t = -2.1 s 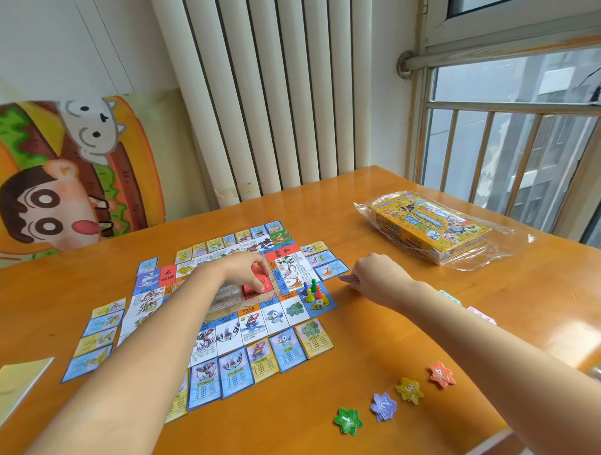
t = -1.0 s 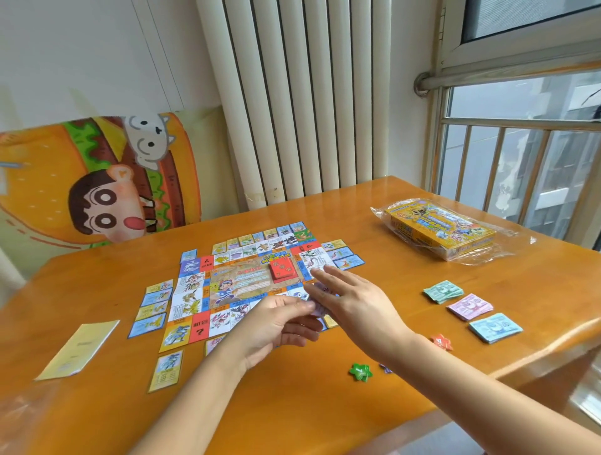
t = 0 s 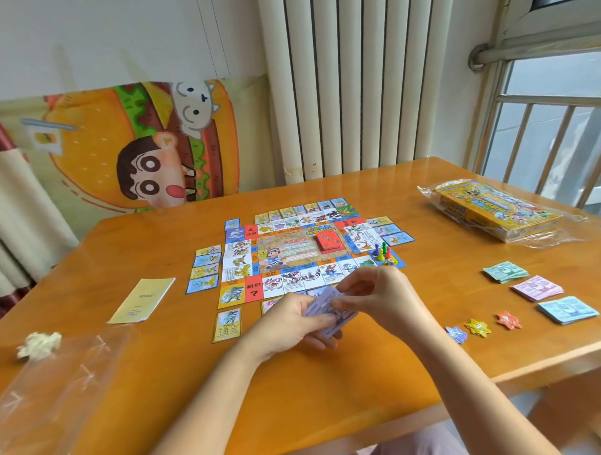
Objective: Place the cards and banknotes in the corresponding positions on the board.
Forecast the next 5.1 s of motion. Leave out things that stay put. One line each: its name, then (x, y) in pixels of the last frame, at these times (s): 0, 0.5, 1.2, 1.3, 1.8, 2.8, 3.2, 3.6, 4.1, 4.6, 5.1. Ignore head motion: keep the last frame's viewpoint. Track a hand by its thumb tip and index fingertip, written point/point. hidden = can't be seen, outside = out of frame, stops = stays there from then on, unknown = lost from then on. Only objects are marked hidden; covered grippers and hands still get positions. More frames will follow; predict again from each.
stack of purple banknotes: (329, 312) (285, 279) (291, 285) (291, 286) (281, 277) (153, 280) (151, 279) (149, 277) (160, 266) (205, 235) (242, 184)
purple banknote: hidden hidden hidden hidden hidden (173, 263) (172, 273) stops
purple banknote: hidden hidden hidden hidden hidden hidden hidden hidden hidden (234, 240) (272, 195)
left hand: (335, 318)/(342, 318) (284, 277)/(300, 287) (290, 284)/(304, 292) (291, 286)/(304, 290) (301, 290)/(293, 289) (147, 282)/(154, 289) (142, 281)/(147, 288) (141, 280)/(148, 287) (164, 268)/(169, 266) (228, 238)/(223, 240) (249, 176)/(255, 191)
right hand: (332, 306)/(339, 294) (345, 315)/(348, 313) (335, 322)/(340, 307) (335, 319)/(341, 306) (298, 281)/(291, 264) (185, 260)/(177, 255) (181, 271)/(188, 266) (175, 274)/(191, 263) (174, 233)/(175, 239) (230, 222)/(216, 214) (276, 191)/(263, 180)

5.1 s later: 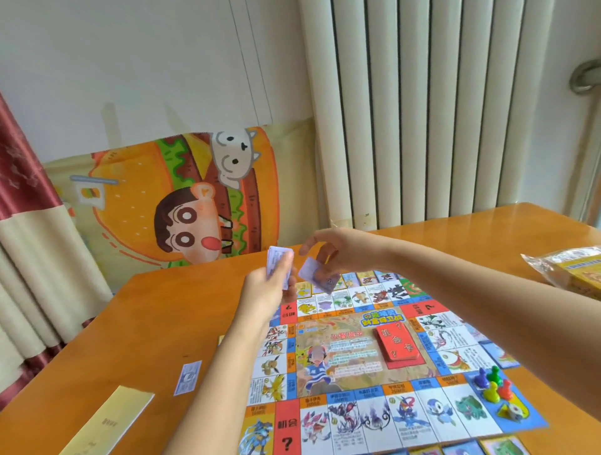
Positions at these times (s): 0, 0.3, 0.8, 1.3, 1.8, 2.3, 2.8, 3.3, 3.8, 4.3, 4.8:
stack of purple banknotes: (278, 265) (281, 265) (278, 269) (280, 269) (312, 263) (404, 290) (450, 324) (470, 339) (583, 374) outside outside
purple banknote: (318, 275) (340, 253) (331, 261) (334, 266) stops
purple banknote: hidden hidden hidden hidden (340, 273) (449, 284) (552, 324) (526, 322) (529, 324) stops
left hand: (288, 254)/(295, 274) (278, 265)/(295, 267) (277, 269)/(291, 270) (278, 268)/(292, 270) (335, 272)/(328, 280) (439, 288)/(435, 301) (445, 322)/(470, 326) (469, 345)/(495, 348) (581, 398)/outside outside outside
right hand: (324, 273)/(306, 256) (342, 247)/(342, 244) (332, 260)/(347, 260) (336, 258)/(347, 259) (346, 248)/(337, 245) (449, 299)/(442, 298) (557, 320)/(562, 319) (521, 323)/(537, 317) outside/(583, 348) outside outside

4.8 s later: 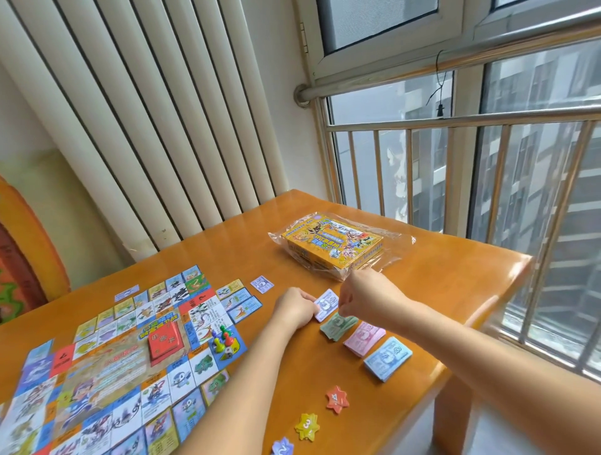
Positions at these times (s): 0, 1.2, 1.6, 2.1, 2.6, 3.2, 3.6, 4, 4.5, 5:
stack of green banknotes: (338, 326) (335, 326) (281, 327) (187, 408) outside outside outside outside outside outside
left hand: (316, 307)/(317, 303) (314, 346)/(322, 326) (276, 353)/(287, 352) (165, 414)/(177, 413) outside outside outside outside outside outside
right hand: (339, 308)/(342, 305) (319, 329)/(335, 319) (272, 353)/(275, 330) (182, 404)/(182, 391) outside outside outside outside outside outside

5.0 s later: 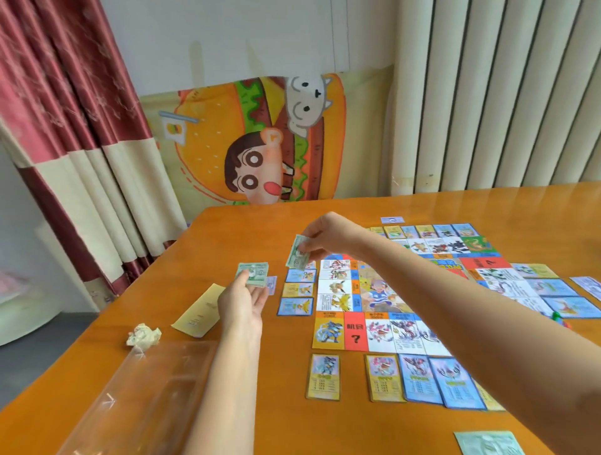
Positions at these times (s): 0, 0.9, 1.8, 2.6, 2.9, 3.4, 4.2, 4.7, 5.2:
stack of green banknotes: (253, 274) (245, 284) (251, 288) (246, 289) (246, 289) (246, 289) (342, 244) (356, 209) (348, 210)
green banknote: (299, 252) (271, 282) (272, 290) (271, 288) (268, 289) (268, 289) (262, 287) stops
green banknote: hidden hidden hidden hidden hidden hidden hidden (396, 185) (390, 203)
left hand: (250, 272)/(253, 272) (242, 285)/(247, 286) (247, 286)/(255, 288) (244, 289)/(252, 289) (244, 289)/(251, 289) (244, 289)/(251, 289) (342, 233)/(344, 233) (353, 198)/(359, 201) (346, 200)/(352, 202)
right hand: (300, 250)/(300, 249) (262, 278)/(278, 278) (265, 293)/(260, 276) (279, 285)/(256, 276) (271, 283)/(255, 275) (275, 281)/(259, 277) (343, 237)/(331, 223) (401, 183)/(404, 186) (399, 207)/(401, 207)

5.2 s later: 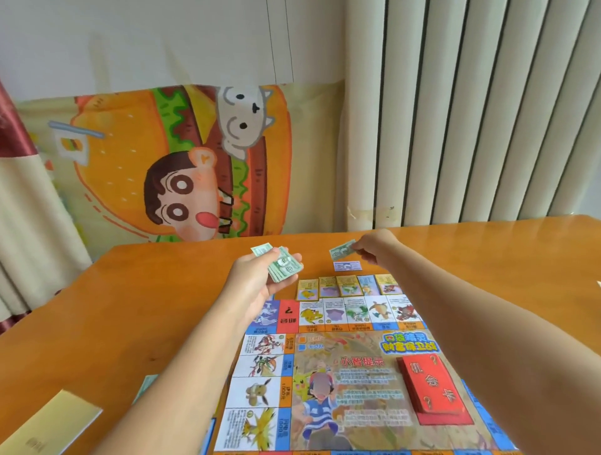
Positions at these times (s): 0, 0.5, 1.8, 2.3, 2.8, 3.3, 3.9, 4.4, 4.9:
stack of green banknotes: (282, 265) (278, 264) (278, 271) (281, 270) (287, 273) (328, 280) outside outside (597, 439)
green banknote: (343, 250) (346, 263) (340, 268) (338, 270) (348, 264) stops
left hand: (279, 251)/(287, 253) (276, 251)/(285, 251) (275, 258)/(284, 258) (279, 256)/(288, 256) (285, 259)/(294, 258) (334, 258)/(330, 264) outside outside (579, 411)/outside
right hand: (355, 251)/(358, 252) (356, 259)/(361, 261) (344, 258)/(327, 262) (330, 268)/(339, 264) (332, 254)/(343, 253) (366, 234)/(361, 249) outside/(585, 454) outside outside

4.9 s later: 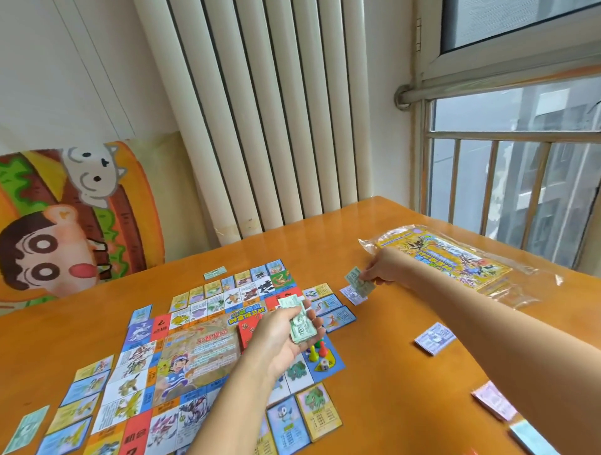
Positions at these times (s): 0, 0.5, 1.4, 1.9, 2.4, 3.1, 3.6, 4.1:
stack of green banknotes: (300, 321) (302, 318) (368, 312) (451, 313) (458, 357) (471, 369) stops
green banknote: (360, 281) (354, 293) (357, 297) stops
stack of pink banknotes: (495, 401) (495, 401) (495, 401) (495, 401) (495, 401) (501, 399) (529, 370) outside
left hand: (300, 311)/(314, 307) (304, 308)/(318, 305) (370, 307)/(390, 305) (452, 310)/(476, 304) (448, 393)/(449, 380) (460, 399)/(454, 385) (534, 417)/(526, 390) outside/(576, 429)
right hand: (361, 277)/(370, 283) (354, 289)/(366, 292) (393, 330)/(390, 335) (468, 319)/(471, 321) (477, 348)/(470, 343) (472, 391)/(472, 362) (511, 384)/(507, 367) outside/(581, 419)

